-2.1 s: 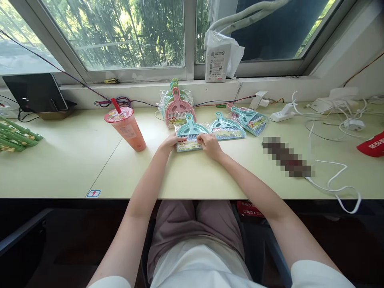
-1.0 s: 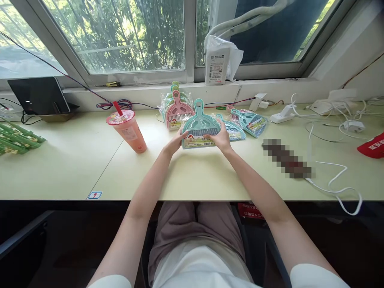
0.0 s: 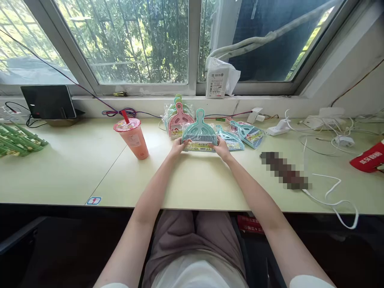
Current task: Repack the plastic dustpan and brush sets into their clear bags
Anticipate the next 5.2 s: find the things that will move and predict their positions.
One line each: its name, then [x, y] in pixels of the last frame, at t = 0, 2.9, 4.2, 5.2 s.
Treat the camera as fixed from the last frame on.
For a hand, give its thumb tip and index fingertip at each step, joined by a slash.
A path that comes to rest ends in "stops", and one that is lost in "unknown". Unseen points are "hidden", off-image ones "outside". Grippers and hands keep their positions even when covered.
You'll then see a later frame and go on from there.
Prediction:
bagged light blue dustpan and brush set: [231, 140] [182, 123] stops
left hand: [190, 140]/[189, 141] [180, 137]/[169, 127] [171, 135]/[169, 129] [174, 135]/[167, 128]
right hand: [207, 143]/[209, 137] [195, 132]/[196, 127] [193, 131]/[194, 125] [192, 133]/[192, 125]

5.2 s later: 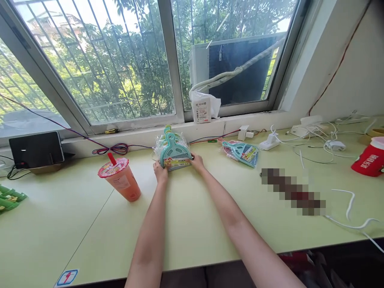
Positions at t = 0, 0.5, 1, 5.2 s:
bagged light blue dustpan and brush set: [176, 154] [177, 154] [176, 153] [176, 204]
left hand: [169, 165]/[161, 158] [166, 165]/[162, 159] [166, 166]/[163, 159] [245, 221]/[244, 234]

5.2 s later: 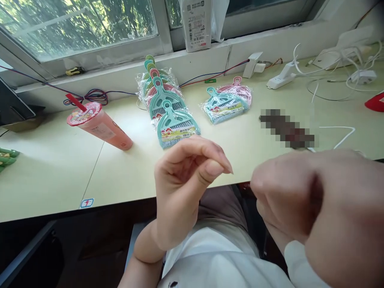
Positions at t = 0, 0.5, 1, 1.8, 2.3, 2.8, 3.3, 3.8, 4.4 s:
teal plastic dustpan: [224, 106] [224, 106] [224, 106] [211, 110] [161, 97] [169, 90] [174, 111] [187, 122] [217, 83]
small teal hand brush: [224, 104] [224, 104] [224, 104] [211, 109] [162, 98] [170, 92] [174, 111] [187, 122] [217, 83]
colorful paper label card: [227, 110] [227, 110] [220, 113] [216, 114] [168, 109] [178, 103] [182, 113] [198, 119] [226, 86]
clear plastic bag: [223, 106] [223, 106] [223, 106] [209, 110] [160, 97] [167, 92] [159, 110] [143, 111] [121, 100]
left hand: [236, 155]/[230, 172] [187, 151]/[195, 166] [217, 143]/[218, 147] [187, 116]/[192, 126] [163, 110]/[164, 106] unknown

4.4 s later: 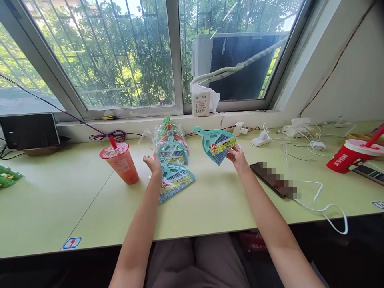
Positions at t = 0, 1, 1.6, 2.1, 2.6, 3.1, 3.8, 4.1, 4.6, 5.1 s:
teal plastic dustpan: [217, 144] [188, 155] [198, 166] [183, 159] [184, 169] [182, 169] [197, 167] [199, 172] [198, 174] [198, 168]
small teal hand brush: [217, 144] [189, 156] [208, 169] [222, 166] [222, 171] [221, 169] [198, 169] [200, 174] [199, 175] [198, 170]
colorful paper label card: [222, 146] [217, 159] hidden hidden hidden hidden hidden hidden hidden hidden
clear plastic bag: [150, 145] [153, 157] stops
left hand: [154, 154]/[145, 155] [173, 153]/[173, 150] [191, 159]/[193, 154] [167, 153]/[170, 157] [169, 157]/[168, 159] [167, 159]/[169, 162] [187, 156]/[189, 154] [195, 160]/[195, 160] [196, 161]/[194, 159] [194, 159]/[192, 167]
right hand: [226, 148]/[228, 146] [219, 155]/[218, 153] [203, 156]/[207, 158] [220, 156]/[223, 157] [223, 159]/[221, 157] [223, 155]/[222, 156] [206, 153]/[205, 153] [202, 156]/[202, 150] [201, 161]/[201, 159] [202, 158]/[203, 156]

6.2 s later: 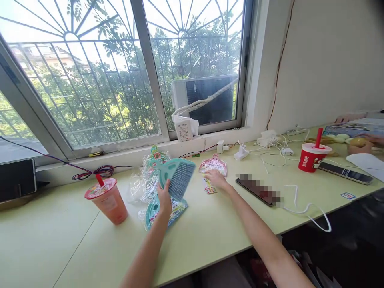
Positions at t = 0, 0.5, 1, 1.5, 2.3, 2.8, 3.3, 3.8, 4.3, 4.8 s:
teal plastic dustpan: [176, 176] [163, 176] [171, 175] [182, 176] [183, 178] [192, 172] [193, 174] [188, 182] [184, 181] [184, 182]
small teal hand brush: [178, 178] [165, 177] [173, 176] [182, 178] [184, 179] [193, 172] [193, 175] [189, 182] [184, 181] [184, 182]
colorful paper label card: [209, 186] [208, 187] [205, 166] [188, 185] [191, 183] [198, 175] [198, 176] [195, 181] [190, 181] [191, 183]
clear plastic bag: [144, 186] [144, 186] [144, 186] [144, 186] [144, 186] [143, 190] [155, 178] [158, 178] [157, 170] [157, 174]
left hand: [170, 180]/[167, 176] [161, 179]/[155, 177] [167, 180]/[160, 178] [182, 183]/[175, 175] [184, 187]/[174, 177] [161, 190]/[159, 182] [157, 187]/[160, 188] [152, 190]/[155, 192] [163, 184]/[168, 178] [163, 183]/[165, 181]
right hand: [204, 176]/[205, 173] [204, 184]/[199, 181] [209, 162]/[207, 160] [187, 181]/[189, 167] [191, 179]/[190, 179] [199, 175]/[200, 174] [199, 177]/[200, 175] [194, 180]/[195, 178] stops

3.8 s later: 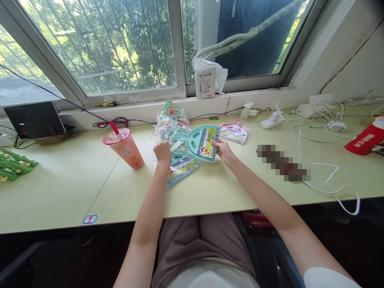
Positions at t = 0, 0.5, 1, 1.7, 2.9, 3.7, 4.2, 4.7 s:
teal plastic dustpan: [202, 142] [199, 140] [199, 141] [201, 131] [211, 128] [210, 129] [207, 134] [205, 130]
small teal hand brush: [203, 142] [199, 140] [199, 141] [202, 131] [211, 128] [211, 130] [207, 134] [205, 131]
colorful paper label card: [209, 142] [205, 141] [205, 143] [207, 137] [217, 135] [214, 138] [211, 141] [210, 137]
clear plastic bag: [171, 133] [172, 122] [172, 127] hidden [209, 124] [212, 125] [209, 128] [202, 128]
left hand: [164, 145]/[167, 147] [176, 140]/[181, 134] [175, 139]/[178, 137] unknown
right hand: [209, 141]/[210, 139] [207, 140]/[207, 139] [207, 140]/[208, 139] [209, 135]/[209, 134] [219, 134]/[224, 133] [225, 129]/[222, 131] [219, 131]/[221, 130] [213, 134]/[218, 127]

